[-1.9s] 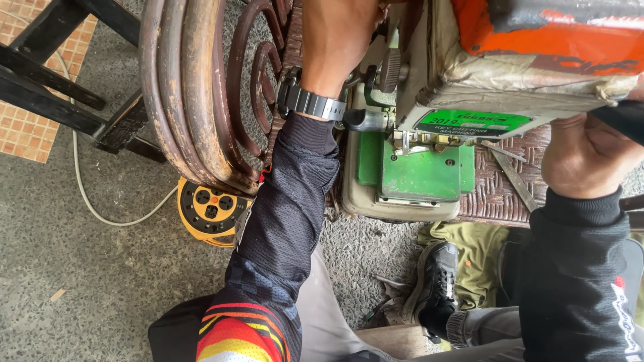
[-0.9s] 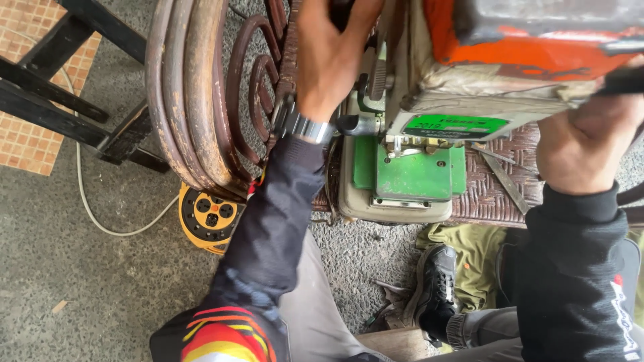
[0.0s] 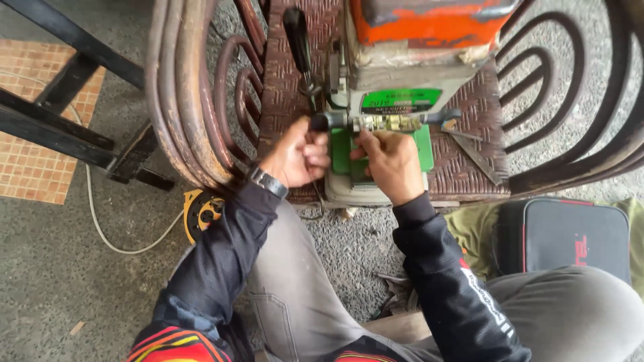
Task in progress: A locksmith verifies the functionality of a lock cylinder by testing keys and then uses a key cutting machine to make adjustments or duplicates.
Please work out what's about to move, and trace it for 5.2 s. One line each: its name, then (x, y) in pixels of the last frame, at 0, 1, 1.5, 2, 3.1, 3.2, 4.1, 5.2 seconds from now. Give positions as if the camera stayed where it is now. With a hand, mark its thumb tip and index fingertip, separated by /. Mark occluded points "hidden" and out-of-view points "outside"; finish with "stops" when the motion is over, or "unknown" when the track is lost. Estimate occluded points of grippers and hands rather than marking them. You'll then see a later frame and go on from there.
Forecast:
metal key blade: (363, 128) (466, 238) (551, 192) (554, 192) (493, 179) (489, 177) (487, 186) (492, 184)
metal lock cylinder: hidden hidden hidden hidden (463, 173) (466, 172) (470, 178) (478, 182)
left hand: (316, 118)/(317, 137) (448, 250)/(447, 232) (372, 240)/(381, 230) (384, 235)/(385, 240) (461, 182)/(467, 170) (462, 182)/(467, 168) (465, 186)/(473, 172) (470, 191)/(481, 177)
right hand: (361, 134)/(351, 144) (487, 250)/(478, 254) (553, 197)/(562, 183) (557, 204)/(562, 187) (511, 185)/(506, 177) (507, 181)/(502, 178) (505, 190)/(497, 179) (500, 182)/(491, 183)

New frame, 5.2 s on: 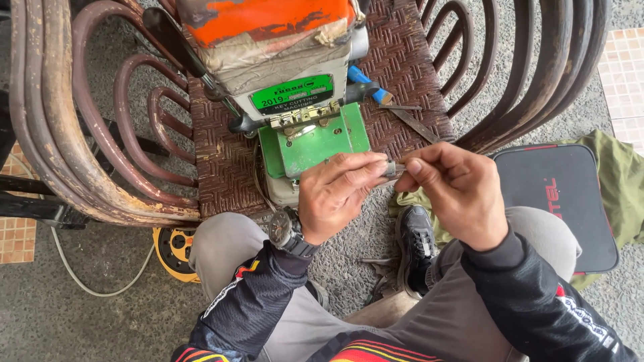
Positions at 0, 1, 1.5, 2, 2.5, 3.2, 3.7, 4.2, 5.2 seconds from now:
metal lock cylinder: (385, 170) (379, 173) (370, 174) (371, 178) (373, 179) (367, 178) (373, 182) (372, 180) (366, 181)
left hand: (384, 180)/(384, 166) (379, 180)/(383, 168) (376, 182)/(369, 164) (377, 186)/(372, 169) (379, 186)/(370, 172) (378, 191)/(373, 170) (368, 186)/(379, 172) (381, 197)/(377, 171) (381, 194)/(371, 172)
right hand: (410, 165)/(405, 167) (408, 168)/(400, 173) (406, 168)/(401, 170) (407, 171)/(402, 171) (409, 171)/(405, 170) (404, 174)/(402, 165) (403, 173)/(405, 177) (404, 171)/(405, 175) (417, 184)/(419, 175)

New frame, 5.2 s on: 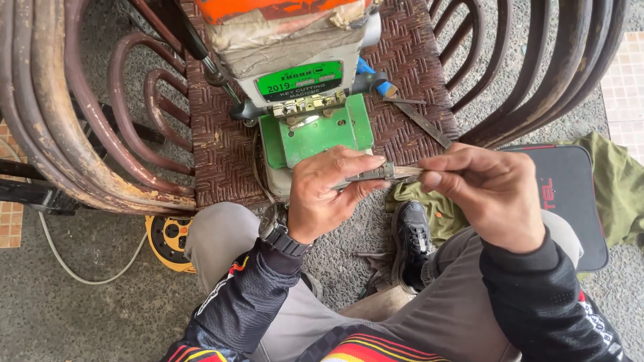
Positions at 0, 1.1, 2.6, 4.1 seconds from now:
metal lock cylinder: (374, 173) (389, 183) (377, 190) (380, 181)
left hand: (388, 186)/(380, 163) (395, 192)/(392, 170) (395, 192)/(380, 182) (378, 178)/(376, 182)
right hand: (425, 178)/(428, 168) (406, 185)/(409, 179) (414, 176)/(411, 171) (406, 187)/(412, 178)

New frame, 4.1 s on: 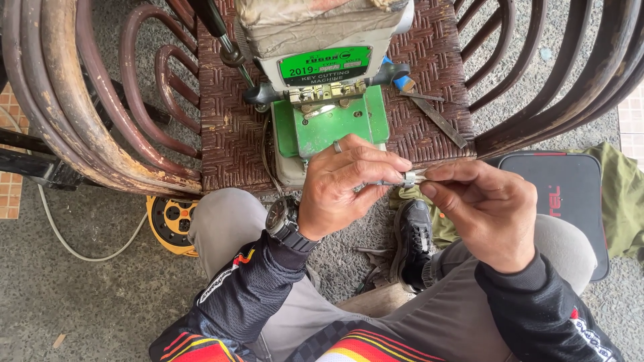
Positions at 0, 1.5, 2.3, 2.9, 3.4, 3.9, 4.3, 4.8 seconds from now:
metal key blade: (422, 177) (401, 148) (424, 163) (432, 161) (447, 156) stops
metal lock cylinder: (399, 179) (365, 157) (392, 164) (402, 158) (425, 153) (423, 156) (422, 157) (430, 154)
left hand: (397, 175)/(396, 180) (377, 175)/(368, 144) (393, 174)/(399, 159) (403, 171)/(407, 158) (423, 159)/(427, 151) (424, 160)/(422, 143) (421, 162)/(418, 137) (429, 165)/(432, 145)
right hand: (424, 187)/(432, 178) (399, 153)/(404, 145) (417, 172)/(426, 162) (427, 167)/(434, 163) (445, 162)/(453, 160) (447, 164)/(454, 162) (445, 166)/(454, 165) (448, 158)/(452, 155)

